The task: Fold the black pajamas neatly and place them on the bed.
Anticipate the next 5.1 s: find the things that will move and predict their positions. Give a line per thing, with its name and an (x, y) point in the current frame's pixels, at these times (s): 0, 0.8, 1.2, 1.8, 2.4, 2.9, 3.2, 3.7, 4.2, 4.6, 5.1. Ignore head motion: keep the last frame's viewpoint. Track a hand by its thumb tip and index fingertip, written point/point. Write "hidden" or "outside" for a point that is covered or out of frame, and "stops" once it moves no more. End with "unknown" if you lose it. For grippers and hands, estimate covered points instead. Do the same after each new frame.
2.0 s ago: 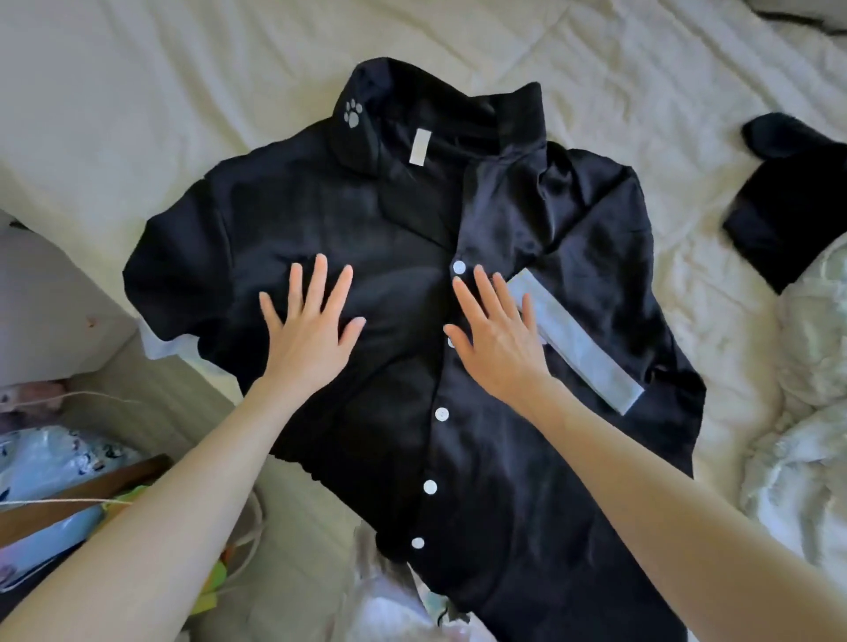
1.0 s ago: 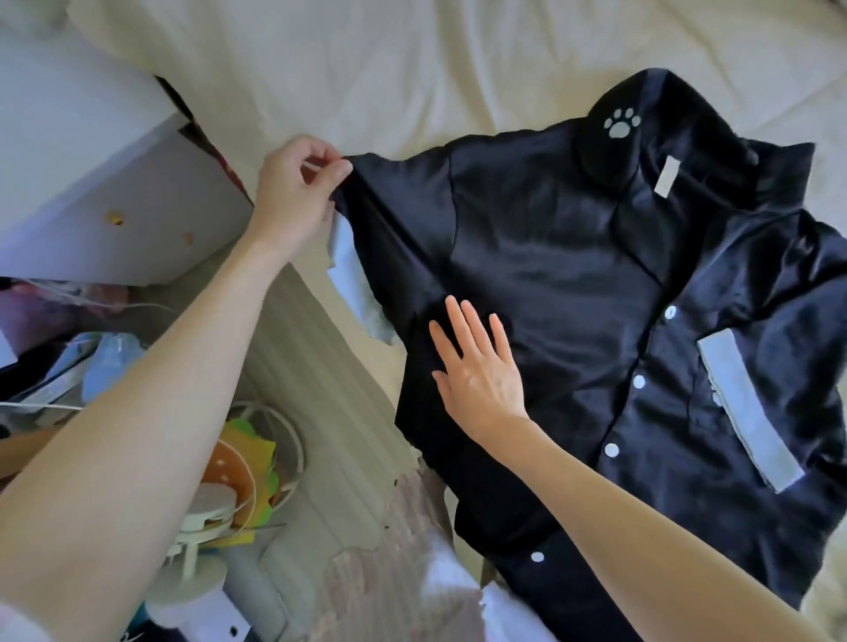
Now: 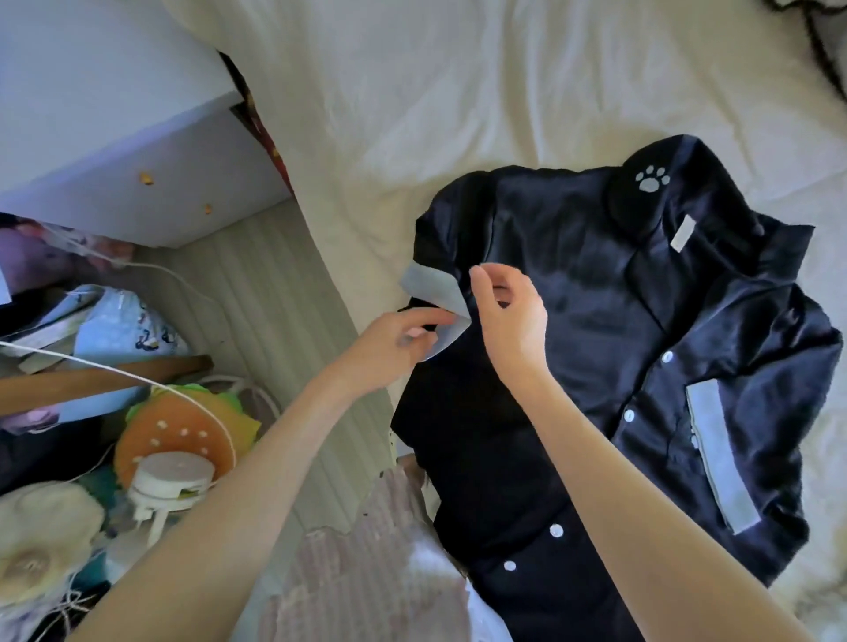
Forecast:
black satin pajama shirt: (609, 397) (596, 399) (606, 397) (642, 414) (627, 415) (629, 419) (623, 420) (621, 422) (616, 415) (619, 417) (621, 410)
left hand: (439, 331)/(463, 316) (370, 169)/(373, 176) (369, 219)/(368, 221) (636, 359)/(631, 351) (465, 384)/(467, 380) (480, 364)/(475, 379) (475, 366)/(472, 377) (448, 360)/(461, 367) (457, 381)/(467, 386) (470, 384)/(464, 388) (424, 400)/(409, 381)
right hand: (475, 269)/(475, 264) (447, 286)/(448, 263) (435, 337)/(438, 290) (611, 368)/(579, 365) (564, 335)/(564, 337) (565, 330)/(554, 374) (515, 394)/(507, 401) (573, 318)/(577, 323) (549, 308)/(585, 314) (601, 293)/(619, 293) (549, 449)/(566, 414)

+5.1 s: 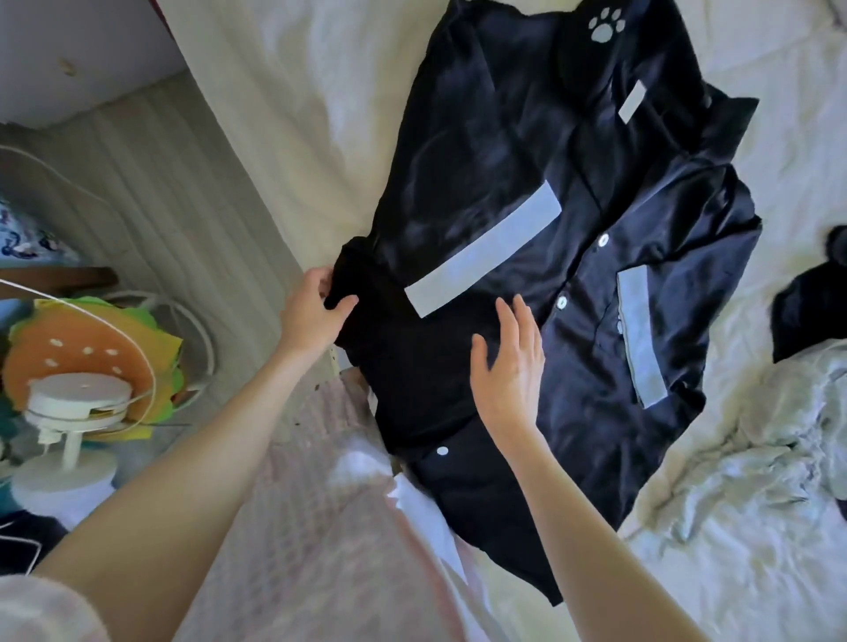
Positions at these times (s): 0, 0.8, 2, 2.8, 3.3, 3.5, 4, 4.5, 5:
black satin pajama shirt: (556, 304) (535, 356) (549, 379) (678, 357) (647, 214) (633, 199) stops
left hand: (353, 294)/(336, 275) (348, 448)/(338, 430) (306, 577)/(299, 552) (441, 113)/(436, 111) outside outside (600, 121)/(604, 70) (557, 142)/(565, 87) (379, 264)/(359, 269)
right hand: (481, 335)/(500, 300) (553, 536)/(572, 511) (600, 632)/(592, 619) outside outside outside/(841, 192) (655, 164)/(677, 127) (685, 186)/(720, 150) (656, 387)/(643, 392)

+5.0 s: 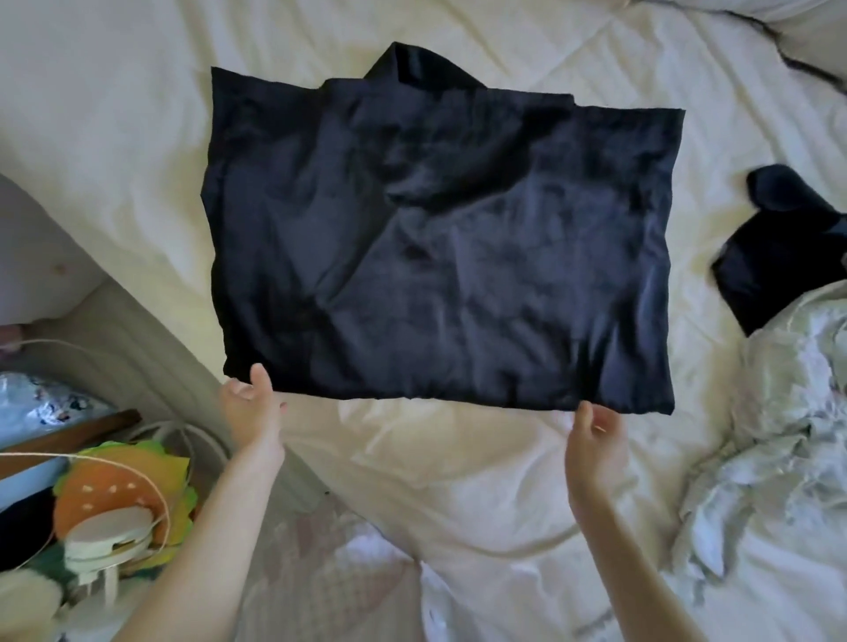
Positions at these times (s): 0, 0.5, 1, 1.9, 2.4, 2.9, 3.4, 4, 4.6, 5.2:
black satin pajama shirt: (443, 238) (445, 252) (455, 343) (487, 375) (617, 393) (610, 379) (608, 396) (605, 563) (565, 399) (572, 417)
left hand: (256, 365)/(252, 371) (248, 347)/(258, 353) (243, 411)/(248, 417) (305, 430)/(302, 419) (624, 511)/(633, 487) (489, 479)/(491, 463) (470, 475)/(474, 482) (439, 573)/(437, 574) (462, 412)/(444, 409) (468, 429)/(461, 426)
right hand: (587, 405)/(579, 412) (654, 412)/(642, 394) (643, 504)/(628, 484) (495, 467)/(488, 440) (702, 483)/(657, 468) (667, 487)/(663, 488) (644, 506)/(635, 497) (662, 620)/(668, 625) (595, 482)/(616, 442) (581, 504)/(591, 461)

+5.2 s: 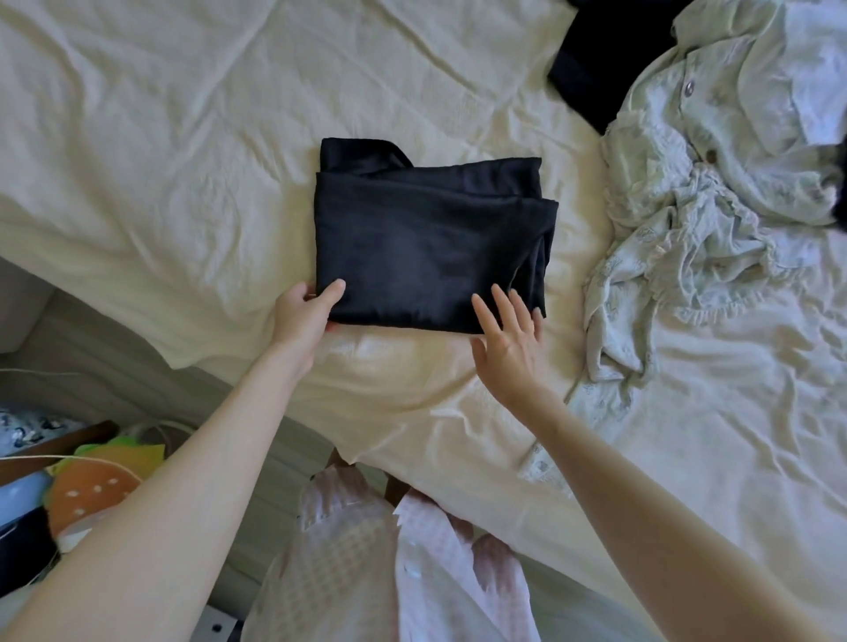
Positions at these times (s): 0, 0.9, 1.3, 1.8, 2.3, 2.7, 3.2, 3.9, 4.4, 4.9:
black satin pajama shirt: (431, 241) (494, 242) (491, 256) (490, 336) (487, 324) (475, 344) (486, 348) (508, 396) (748, 484) outside
left hand: (339, 283)/(337, 286) (448, 280)/(429, 267) (462, 316)/(452, 310) (458, 369)/(446, 357) (469, 322)/(472, 315) (451, 367)/(454, 359) (486, 299)/(488, 283) (482, 347)/(486, 329) outside outside
right hand: (478, 333)/(478, 291) (559, 288)/(548, 297) (529, 314)/(529, 322) (551, 395)/(550, 399) (532, 398)/(502, 403) (538, 395)/(544, 391) (539, 397)/(535, 391) (616, 476)/(609, 467) outside outside

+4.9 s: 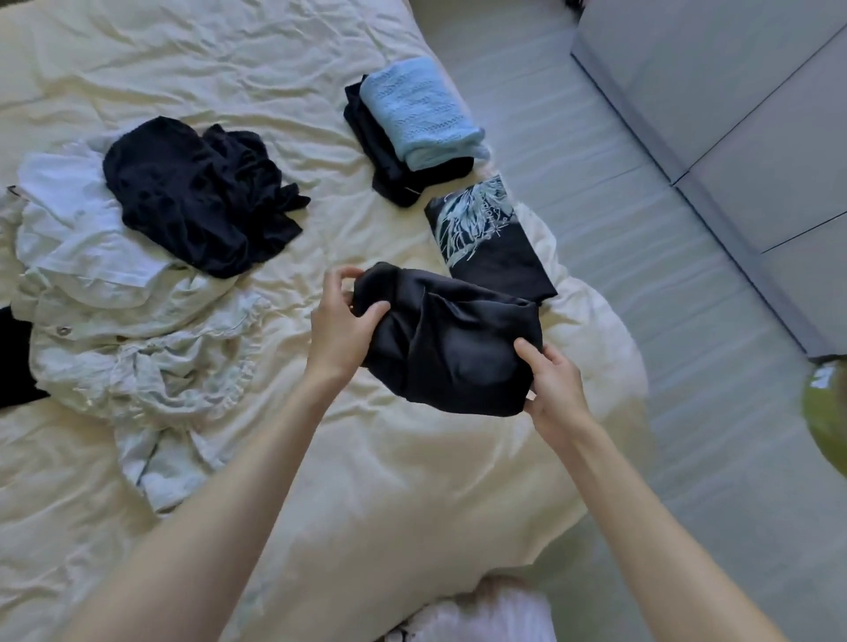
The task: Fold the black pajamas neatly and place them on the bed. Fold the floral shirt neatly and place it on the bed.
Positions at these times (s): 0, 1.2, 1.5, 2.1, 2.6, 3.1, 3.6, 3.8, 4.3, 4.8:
black satin pajama shirt: (450, 340) (503, 270) (503, 270) (503, 270) (503, 270) (503, 270) (503, 270) hidden hidden hidden
pale green floral shirt: (146, 351) (146, 351) (146, 351) (146, 351) (111, 382) (80, 487) outside outside outside outside
left hand: (387, 301)/(366, 277) (472, 298)/(473, 260) (401, 371)/(394, 331) (189, 523)/(156, 489) (122, 572)/(129, 545) outside outside outside outside outside
right hand: (513, 340)/(509, 340) (498, 296)/(509, 265) (429, 353)/(432, 319) (176, 476)/(181, 431) (144, 453)/(129, 474) outside outside outside outside outside

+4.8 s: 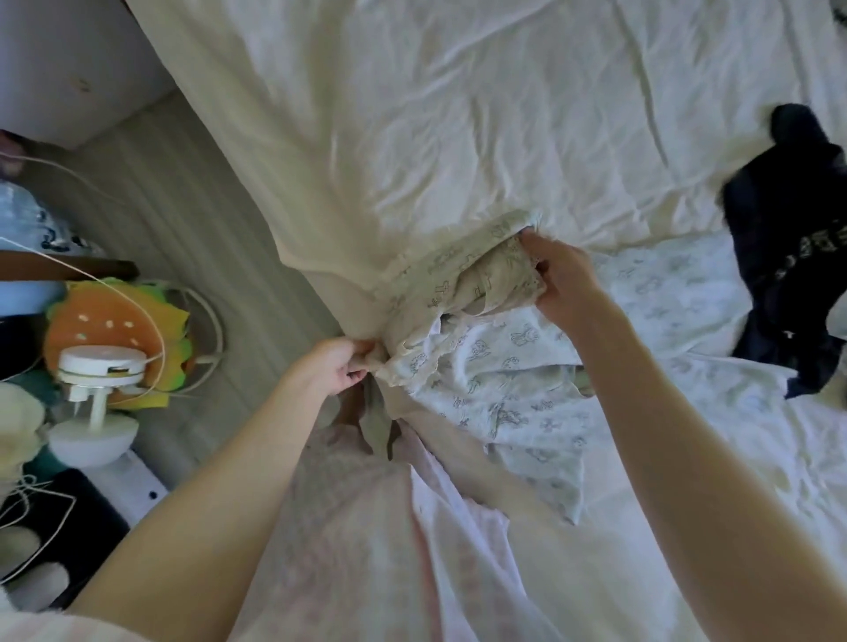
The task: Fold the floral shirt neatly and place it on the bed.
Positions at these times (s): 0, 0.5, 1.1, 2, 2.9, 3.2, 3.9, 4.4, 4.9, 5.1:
pale green floral shirt: (516, 351) (545, 313) (836, 67) hidden (554, 97) (535, 100) (552, 165) (547, 180) (553, 234) (549, 237)
left hand: (374, 347)/(372, 344) (315, 230)/(322, 229) unknown
right hand: (511, 239)/(510, 246) (694, 165)/(698, 179) unknown

